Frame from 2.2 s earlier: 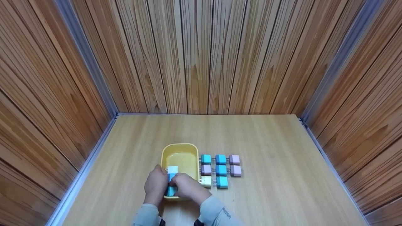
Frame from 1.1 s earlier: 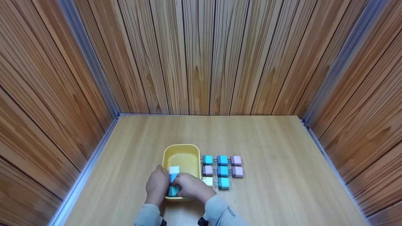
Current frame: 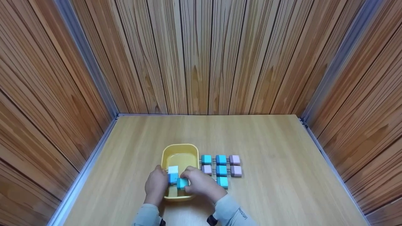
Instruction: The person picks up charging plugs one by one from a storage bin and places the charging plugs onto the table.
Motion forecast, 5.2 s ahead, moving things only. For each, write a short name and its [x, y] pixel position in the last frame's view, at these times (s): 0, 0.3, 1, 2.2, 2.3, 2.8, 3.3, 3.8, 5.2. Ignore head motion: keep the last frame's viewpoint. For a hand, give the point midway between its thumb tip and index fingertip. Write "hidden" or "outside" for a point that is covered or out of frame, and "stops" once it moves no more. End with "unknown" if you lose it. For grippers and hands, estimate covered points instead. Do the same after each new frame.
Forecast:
teal charging plug: [182, 183] [185, 182] [194, 178] [209, 177] [211, 177] [218, 177] [224, 177] [230, 179] [238, 182]
right hand: [185, 185] [187, 183] [196, 178] [211, 178] [213, 178] [219, 177] [226, 177] [231, 178] [240, 181]

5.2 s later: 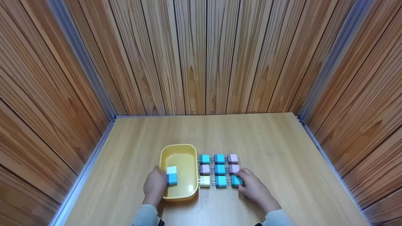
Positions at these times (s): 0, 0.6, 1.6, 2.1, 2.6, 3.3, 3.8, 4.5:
right hand: [238, 180] [239, 180] [228, 174] [209, 171] [190, 177] [178, 182] [175, 182] [174, 180]

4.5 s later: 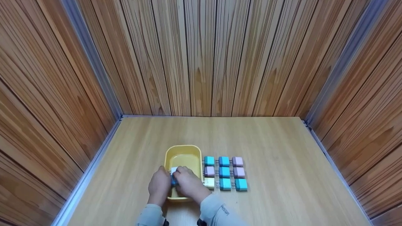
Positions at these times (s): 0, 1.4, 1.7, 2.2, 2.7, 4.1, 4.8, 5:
blue charging plug: [174, 180] [178, 179] [180, 177] [186, 173] [193, 169] [222, 165] [231, 166] [234, 166]
right hand: [179, 180] [182, 176] [185, 175] [189, 172] [195, 168] [224, 163] [234, 164] [237, 164]

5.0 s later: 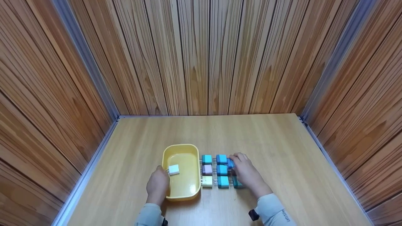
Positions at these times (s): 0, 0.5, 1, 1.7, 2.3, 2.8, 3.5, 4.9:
blue charging plug: [231, 163] [240, 163] [247, 166] [250, 169] stops
right hand: [234, 162] [244, 163] [251, 164] [254, 165] [254, 161] [250, 166] [231, 161] [194, 168]

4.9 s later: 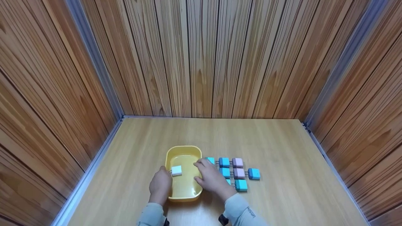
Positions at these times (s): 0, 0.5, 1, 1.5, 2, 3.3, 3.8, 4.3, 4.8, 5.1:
white charging plug: [177, 171] [177, 171] [177, 171] [177, 171] [175, 171] [175, 172] [176, 170] [180, 167] [183, 166] [184, 167]
right hand: [197, 170] [187, 172] [183, 174] [181, 173] [181, 172] [179, 168] [181, 168] [186, 167] stops

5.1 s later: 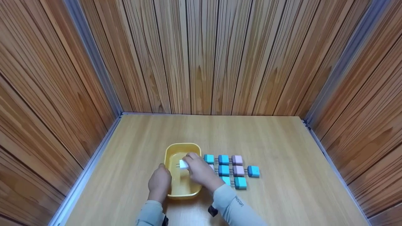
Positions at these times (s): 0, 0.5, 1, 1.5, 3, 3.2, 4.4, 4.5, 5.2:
white charging plug: [183, 164] [189, 165] [197, 167] [208, 169] [234, 175] [236, 177] [250, 181] [251, 181] [254, 183]
right hand: [188, 164] [192, 165] [201, 167] [212, 168] [236, 174] [240, 175] [254, 179] [255, 179] [258, 180]

